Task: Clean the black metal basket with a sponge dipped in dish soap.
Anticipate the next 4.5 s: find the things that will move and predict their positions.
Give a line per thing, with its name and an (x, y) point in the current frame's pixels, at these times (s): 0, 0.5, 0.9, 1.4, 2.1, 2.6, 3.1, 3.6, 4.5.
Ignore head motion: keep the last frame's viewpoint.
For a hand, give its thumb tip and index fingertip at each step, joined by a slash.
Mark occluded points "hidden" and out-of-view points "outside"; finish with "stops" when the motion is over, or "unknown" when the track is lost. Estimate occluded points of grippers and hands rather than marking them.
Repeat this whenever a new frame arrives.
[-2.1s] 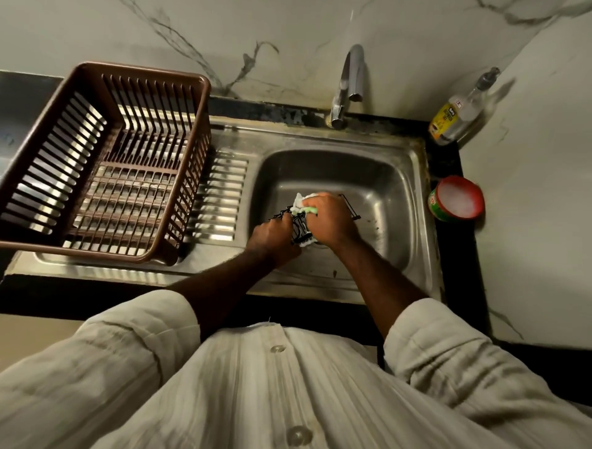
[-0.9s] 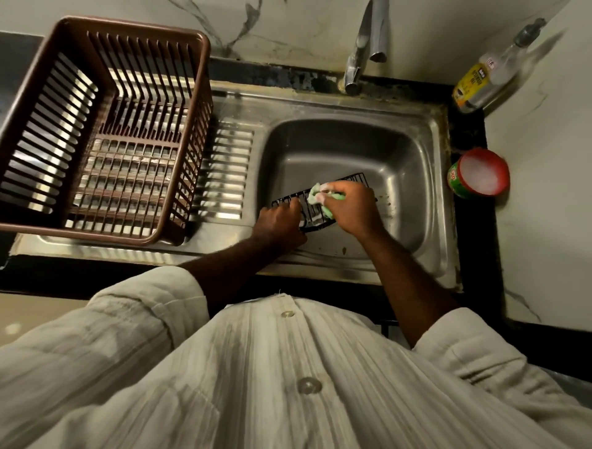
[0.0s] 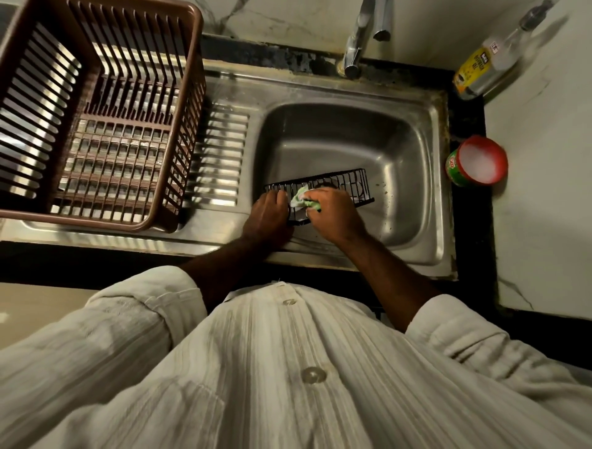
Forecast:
green soapy sponge: (304, 200) (329, 188) (308, 192) (318, 202) (310, 205) (310, 203) (314, 181) (321, 188) (321, 180)
right hand: (311, 207)/(303, 193) (333, 195)/(330, 181) (310, 194)/(307, 192) (316, 203)/(313, 198) (320, 212)/(305, 206) (315, 206)/(306, 203) (321, 187)/(315, 188) (327, 191)/(322, 195) (334, 188)/(319, 174)

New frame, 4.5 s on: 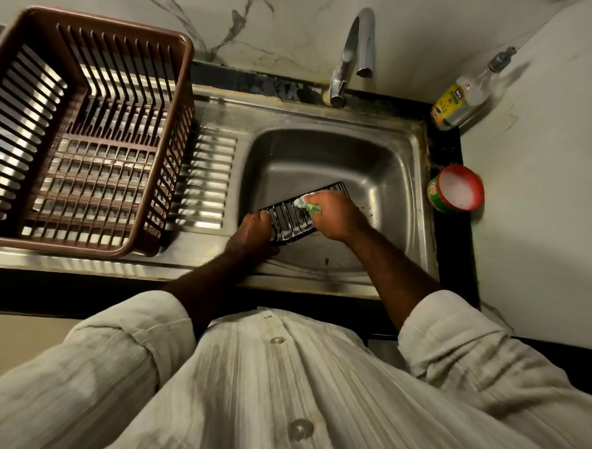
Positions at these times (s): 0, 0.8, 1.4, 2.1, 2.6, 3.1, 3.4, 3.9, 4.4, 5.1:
green soapy sponge: (307, 205) (308, 216) (315, 201) (313, 201) (338, 208) (321, 202) (327, 214) (322, 207) (343, 195) (334, 216)
right hand: (320, 213)/(305, 199) (321, 223)/(306, 217) (325, 212)/(311, 200) (326, 210)/(307, 198) (343, 209)/(335, 203) (333, 213)/(318, 208) (336, 218)/(327, 219) (332, 213)/(321, 210) (352, 197)/(343, 191) (345, 220)/(335, 219)

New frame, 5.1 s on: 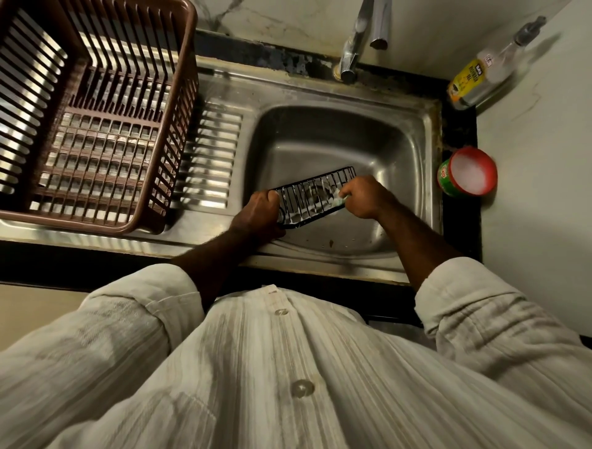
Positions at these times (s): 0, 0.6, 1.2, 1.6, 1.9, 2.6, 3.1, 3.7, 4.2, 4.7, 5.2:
green soapy sponge: (340, 198) (339, 199) (345, 169) (345, 182) (345, 190) (345, 191) (357, 195) (349, 170) (352, 194) (354, 196) (355, 205)
left hand: (282, 233)/(273, 203) (283, 232)/(273, 203) (281, 231)/(271, 203) (283, 231)/(272, 204) (283, 231)/(273, 203) (282, 230)/(272, 203) (282, 231)/(272, 203) (282, 230)/(273, 204) (284, 231)/(275, 206) (280, 230)/(293, 179) (280, 222)/(300, 188)
right hand: (352, 202)/(341, 201) (351, 206)/(339, 197) (349, 177)/(343, 170) (349, 192)/(344, 195) (347, 179)/(346, 192) (343, 181)/(346, 185) (352, 192)/(355, 188) (348, 170)/(351, 163) (352, 186)/(354, 199) (354, 198)/(354, 201) (350, 206)/(358, 206)

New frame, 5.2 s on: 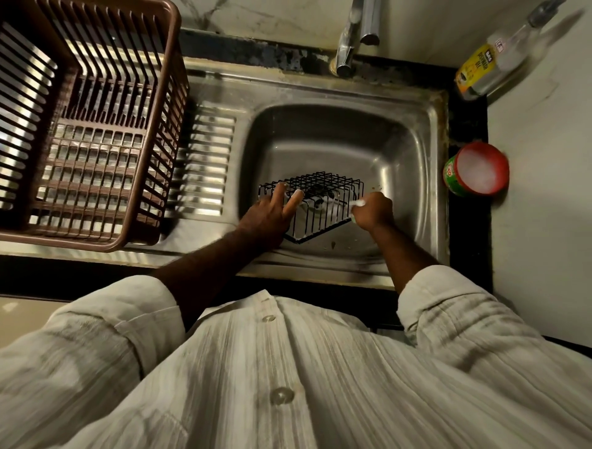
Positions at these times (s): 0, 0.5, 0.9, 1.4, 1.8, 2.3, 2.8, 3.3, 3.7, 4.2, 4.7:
green soapy sponge: (356, 206) (370, 191) (360, 189) (366, 178) (361, 198) (364, 169) (366, 198) (362, 185) (373, 180) (367, 209) (362, 189)
left hand: (276, 227)/(295, 192) (278, 230)/(295, 194) (281, 234)/(294, 193) (281, 237)/(292, 193) (283, 239)/(293, 191) (282, 237)/(293, 191) (284, 239)/(290, 191) (283, 239)/(288, 192) (282, 238)/(293, 192) (284, 229)/(298, 192) (285, 212)/(314, 173)
right hand: (351, 208)/(359, 206) (372, 186)/(373, 182) (358, 191)/(356, 187) (364, 177)/(366, 176) (358, 199)/(358, 194) (368, 171)/(368, 162) (362, 199)/(367, 191) (361, 185)/(364, 178) (377, 178)/(379, 167) (362, 210)/(367, 200) (360, 185)/(365, 179)

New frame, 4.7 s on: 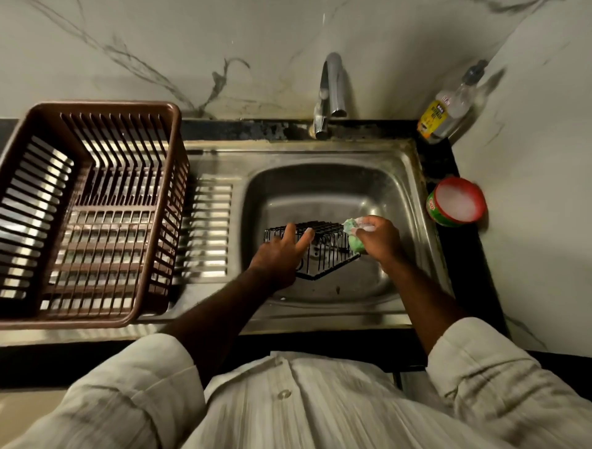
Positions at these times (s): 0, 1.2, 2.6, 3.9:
black wire basket: (314, 248) (293, 270) (303, 268) (306, 266)
green soapy sponge: (355, 234) (340, 257) (309, 259) (314, 258)
left hand: (287, 265)/(308, 226) (277, 291)/(291, 279) (293, 272)/(280, 280) (284, 274)/(294, 251)
right hand: (352, 230)/(356, 224) (341, 263)/(347, 246) (326, 262)/(317, 257) (331, 265)/(320, 255)

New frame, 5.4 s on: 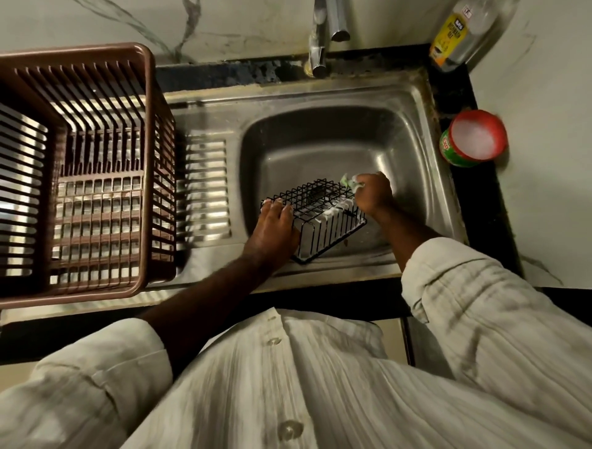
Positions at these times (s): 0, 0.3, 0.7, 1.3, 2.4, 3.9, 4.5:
green soapy sponge: (351, 183) (330, 190) (315, 200) (304, 211) (304, 220) (321, 187) (294, 216)
left hand: (289, 232)/(285, 211) (289, 234)/(284, 214) (290, 225)/(281, 200) (290, 228)/(283, 204) (295, 232)/(280, 210) (297, 231)/(279, 207) (301, 228)/(274, 199)
right hand: (362, 190)/(359, 180) (328, 192)/(330, 194) (322, 204)/(319, 198) (302, 216)/(300, 207) (305, 228)/(296, 219) (324, 192)/(320, 189) (300, 220)/(288, 219)

